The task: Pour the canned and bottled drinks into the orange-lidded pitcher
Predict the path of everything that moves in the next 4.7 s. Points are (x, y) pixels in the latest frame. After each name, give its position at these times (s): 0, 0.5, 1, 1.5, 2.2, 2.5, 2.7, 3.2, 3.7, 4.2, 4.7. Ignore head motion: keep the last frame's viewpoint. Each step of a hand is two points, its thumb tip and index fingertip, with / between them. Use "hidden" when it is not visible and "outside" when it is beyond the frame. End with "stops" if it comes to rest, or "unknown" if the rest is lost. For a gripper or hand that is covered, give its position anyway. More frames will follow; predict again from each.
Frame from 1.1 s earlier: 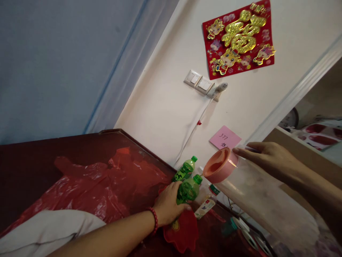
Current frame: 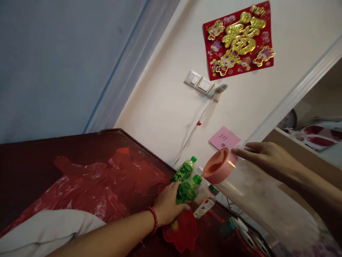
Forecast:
right hand: (232, 147)/(250, 162) (231, 147)/(250, 162) (231, 147)/(250, 162) (232, 148)/(250, 162) (230, 147)/(243, 160) (230, 146)/(242, 159) (230, 147)/(243, 159) (229, 147)/(244, 159) (228, 146)/(243, 160) (228, 146)/(241, 159) (228, 146)/(240, 158)

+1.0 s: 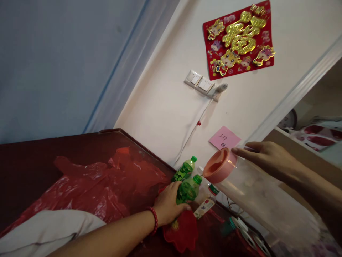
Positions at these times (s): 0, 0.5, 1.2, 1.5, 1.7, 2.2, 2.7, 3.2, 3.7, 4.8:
right hand: (232, 147)/(250, 162) (232, 147)/(250, 161) (230, 147)/(244, 159) (230, 146)/(242, 158) (230, 147)/(243, 159) (230, 147)/(244, 159) (228, 146)/(244, 160) (229, 146)/(242, 159) (229, 146)/(240, 158) (226, 146)/(243, 160)

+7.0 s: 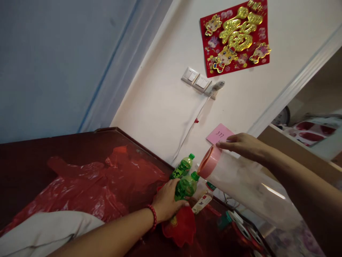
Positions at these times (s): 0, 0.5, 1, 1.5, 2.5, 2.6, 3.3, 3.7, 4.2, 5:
clear plastic pitcher: (247, 186) (246, 181) (245, 194) (242, 232) (225, 235) stops
green bottle cap: hidden hidden hidden hidden outside outside (218, 188) (196, 171) (196, 171) hidden
orange pitcher lid: (209, 161) (207, 161) (211, 163) (247, 193) (263, 219) stops
left hand: (187, 204)/(182, 182) (187, 204)/(182, 182) (185, 202)/(182, 181) (188, 195)/(184, 180) (190, 195)/(184, 180) (190, 196)/(184, 181) (189, 197)/(186, 181) stops
right hand: (216, 143)/(231, 151) (213, 142)/(226, 149) (224, 148)/(237, 159) (287, 207)/(289, 231) outside/(303, 256) outside (217, 193)/(209, 183) (198, 173)/(193, 168) (192, 169)/(198, 173) (191, 169)/(196, 172)

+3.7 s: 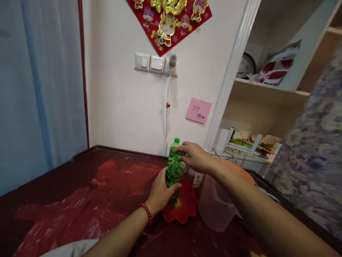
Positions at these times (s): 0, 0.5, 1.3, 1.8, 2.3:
right hand: (179, 157)/(173, 154) (171, 156)/(180, 157) (172, 156)/(179, 156) (173, 156)/(178, 155) (181, 185)/(182, 174)

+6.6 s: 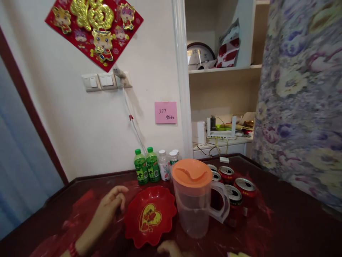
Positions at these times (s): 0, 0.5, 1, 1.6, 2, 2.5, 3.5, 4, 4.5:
clear plastic pitcher: (193, 201) (193, 201) (193, 201) (193, 201) (193, 201) (193, 201) (193, 201) (193, 203) (166, 177)
orange pitcher lid: (191, 174) (191, 174) (191, 174) (191, 174) (191, 174) (191, 174) (191, 174) (190, 174) (164, 151)

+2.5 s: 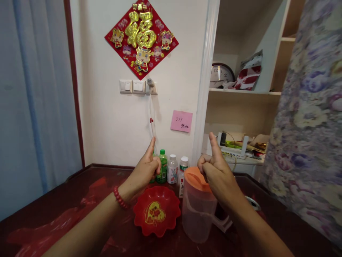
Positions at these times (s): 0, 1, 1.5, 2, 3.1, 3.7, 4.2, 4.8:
clear plastic pitcher: (198, 207) (198, 207) (200, 206) (181, 176) (159, 190) (161, 191) (161, 187) (165, 189)
orange pitcher lid: (197, 180) (197, 180) (203, 179) (187, 153) (177, 187) (179, 188) (183, 184) (184, 185)
left hand: (161, 164)/(153, 139) (188, 200)/(176, 161) (211, 212)/(197, 170) (189, 192)/(171, 144) (156, 201)/(165, 167) (156, 202)/(165, 167) (160, 196)/(165, 169) (171, 213)/(164, 169)
right hand: (202, 165)/(211, 134) (230, 176)/(226, 170) (223, 194)/(227, 211) (210, 176)/(210, 195) (182, 181)/(177, 181) (185, 183)/(179, 180) (186, 178)/(182, 177) (188, 179)/(183, 178)

